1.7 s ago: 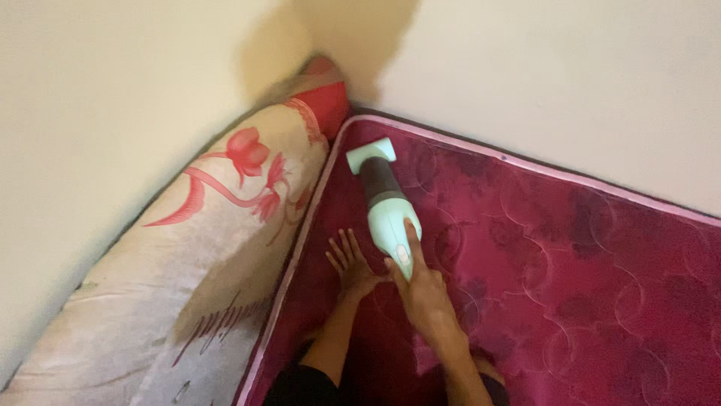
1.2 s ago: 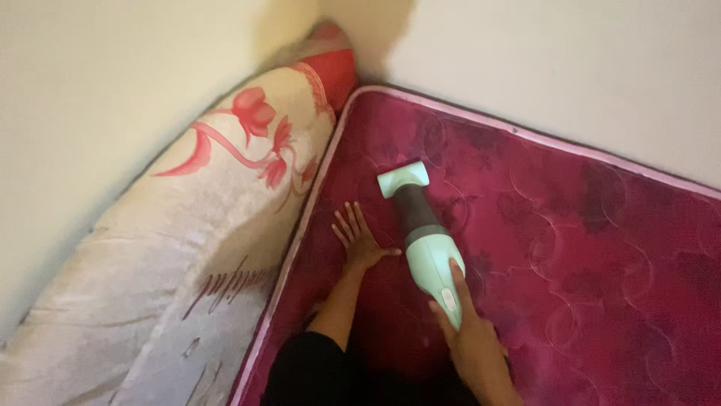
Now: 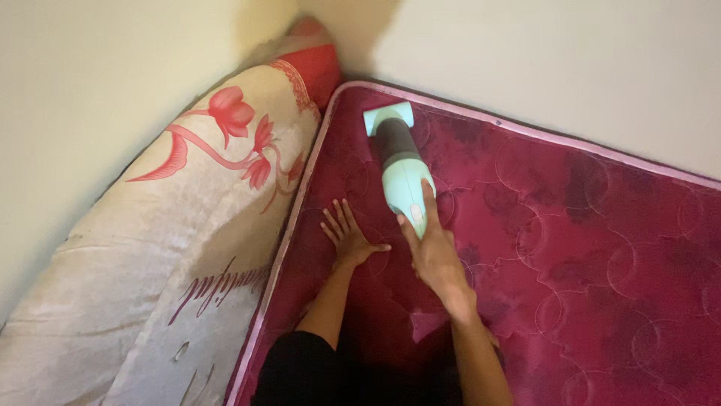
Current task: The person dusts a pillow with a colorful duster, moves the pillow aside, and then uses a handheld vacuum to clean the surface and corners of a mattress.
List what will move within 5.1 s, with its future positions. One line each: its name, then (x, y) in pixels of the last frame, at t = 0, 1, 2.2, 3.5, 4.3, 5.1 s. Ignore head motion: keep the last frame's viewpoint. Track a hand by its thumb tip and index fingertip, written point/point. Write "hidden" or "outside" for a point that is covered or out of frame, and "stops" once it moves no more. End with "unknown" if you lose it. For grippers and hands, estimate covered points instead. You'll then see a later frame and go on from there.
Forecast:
mint green handheld vacuum: (403, 166) (408, 255) (313, 336) (293, 279) (276, 303) (284, 275)
left hand: (393, 250)/(340, 202) (365, 249)/(346, 223) (308, 392)/(282, 359) (288, 351)/(265, 302) (265, 384)/(243, 334) (280, 346)/(255, 299)
right hand: (401, 219)/(430, 181) (398, 311)/(430, 264) (373, 300)/(366, 283) (374, 220)/(392, 198) stops

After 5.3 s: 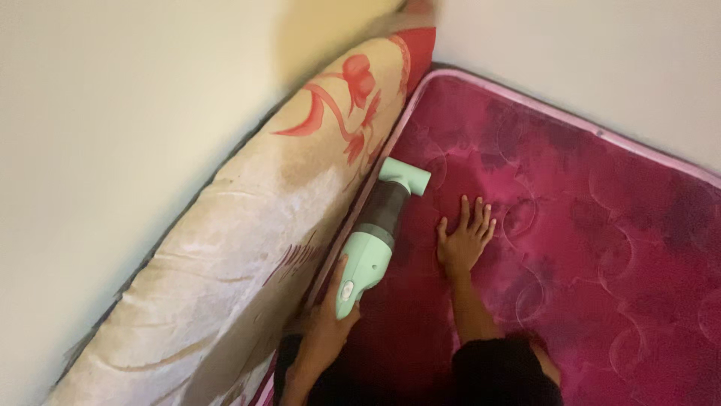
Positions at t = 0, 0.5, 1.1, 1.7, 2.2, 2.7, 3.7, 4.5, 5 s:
mint green handheld vacuum: (371, 238) (387, 200) (394, 195) (418, 140) (413, 157) (401, 205) (326, 313) (346, 279) (343, 290)
left hand: (358, 303)/(341, 253) (372, 266)/(354, 214) (381, 242)/(362, 195) (398, 198)/(386, 152) (395, 218)/(379, 175) (381, 271)/(366, 213) (300, 386)/(289, 326) (326, 344)/(312, 294) (318, 359)/(308, 304)
right hand: (443, 218)/(466, 197) (459, 207)/(479, 197) (478, 149)/(500, 127) (478, 149)/(500, 125) (477, 151)/(498, 125) (472, 160)/(494, 137) (436, 220)/(457, 201) stops

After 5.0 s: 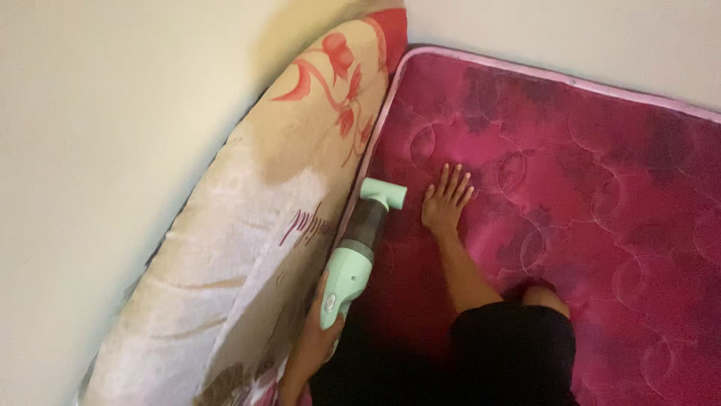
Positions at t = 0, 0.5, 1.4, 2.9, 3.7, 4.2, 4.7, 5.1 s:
mint green handheld vacuum: (354, 253) (342, 273) (361, 220) (367, 197) (400, 103) (402, 99) (395, 168) (381, 230)
left hand: (339, 316)/(324, 268) (325, 340)/(311, 293) (345, 279)/(330, 237) (354, 252)/(336, 214) (383, 160)/(367, 118) (383, 162)/(368, 124) (381, 230)/(368, 181) (369, 298)/(349, 246)
right hand: (431, 187)/(449, 165) (433, 168)/(449, 146) (434, 172)/(449, 151) (432, 167)/(447, 143) (453, 115)/(470, 91) (450, 117)/(468, 94) (454, 132)/(464, 109) (449, 142)/(465, 119)

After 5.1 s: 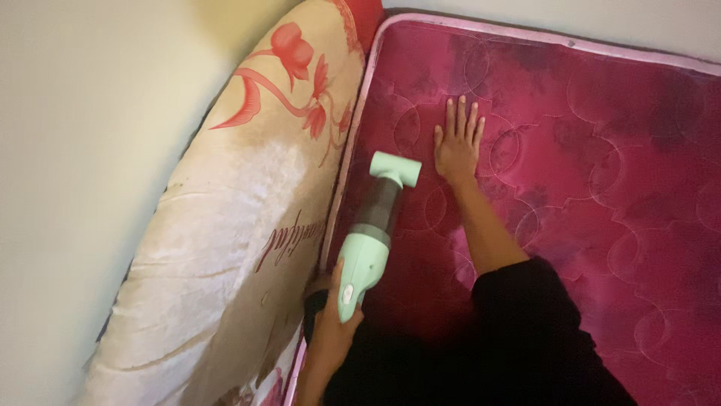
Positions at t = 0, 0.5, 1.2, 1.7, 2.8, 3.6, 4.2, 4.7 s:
mint green handheld vacuum: (367, 238) (365, 273) (413, 299) (454, 304) (459, 255) (468, 238) (474, 213) (485, 215)
left hand: (360, 311)/(335, 259) (359, 346)/(333, 297) (425, 384)/(396, 324) (399, 245)/(381, 213) (410, 234)/(381, 188) (434, 224)/(395, 165) (435, 222)/(395, 164) (443, 191)/(429, 126)
right hand: (438, 127)/(453, 99) (422, 198)/(435, 171) (426, 356)/(426, 339) (474, 374)/(477, 366) (471, 319)/(482, 323) (469, 296)/(472, 300) (477, 269)/(478, 269) (486, 270)/(486, 279)

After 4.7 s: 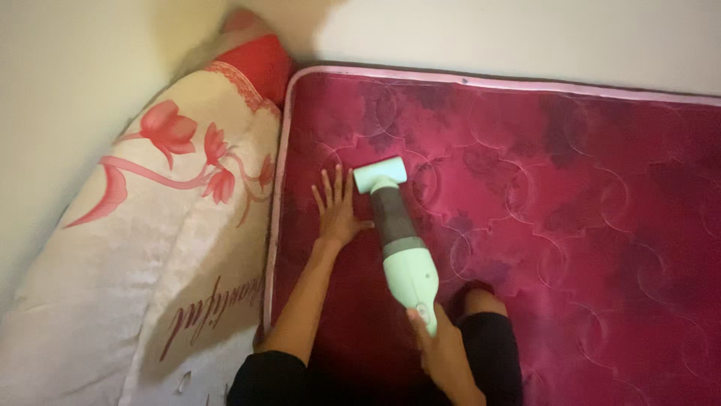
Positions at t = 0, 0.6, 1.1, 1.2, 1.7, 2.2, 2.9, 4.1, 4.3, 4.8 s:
mint green handheld vacuum: (406, 251) (400, 176) (400, 149) (400, 159) (413, 234) (447, 294) (432, 287) (416, 300) (409, 302) (420, 320)
left hand: (373, 228)/(347, 169) (382, 185)/(350, 135) (384, 195)/(351, 147) (385, 204)/(351, 156) (386, 255)/(349, 208) (388, 273)/(346, 218) (388, 272)/(346, 219) (382, 278)/(343, 221) (383, 277)/(345, 221) (380, 280)/(358, 250)
right hand: (411, 308)/(417, 315) (407, 227)/(409, 241) (406, 198)/(407, 213) (407, 211)/(408, 225) (424, 290)/(423, 295) (473, 357)/(472, 353) (455, 348)/(459, 349) (429, 360)/(431, 351) (418, 365)/(420, 359) (426, 390)/(424, 387)

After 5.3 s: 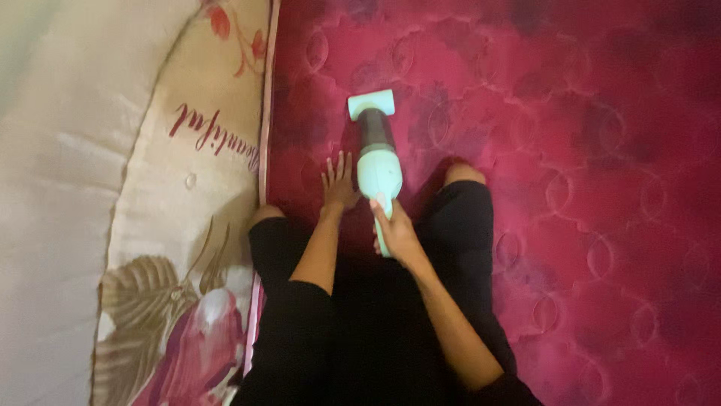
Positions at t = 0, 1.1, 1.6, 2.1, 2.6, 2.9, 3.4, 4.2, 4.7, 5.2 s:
mint green handheld vacuum: (377, 156) (374, 163) (371, 136) (397, 180) (395, 198) (397, 201) (396, 190) (406, 133) (412, 85) (416, 6)
left hand: (361, 192)/(348, 152) (369, 199)/(350, 162) (371, 201)/(348, 162) (372, 207)/(349, 164) (368, 195)/(348, 156) (358, 178)/(367, 140) (368, 175)/(367, 147) (376, 165)/(366, 135) (390, 132)/(375, 87) (394, 110)/(380, 41)
right hand: (373, 201)/(376, 210) (370, 207)/(375, 213) (367, 180)/(374, 191) (395, 226)/(400, 237) (388, 247)/(385, 247) (386, 254)/(389, 263) (384, 237)/(387, 244) (398, 177)/(398, 186) (404, 128)/(402, 140) (409, 47)/(406, 67)

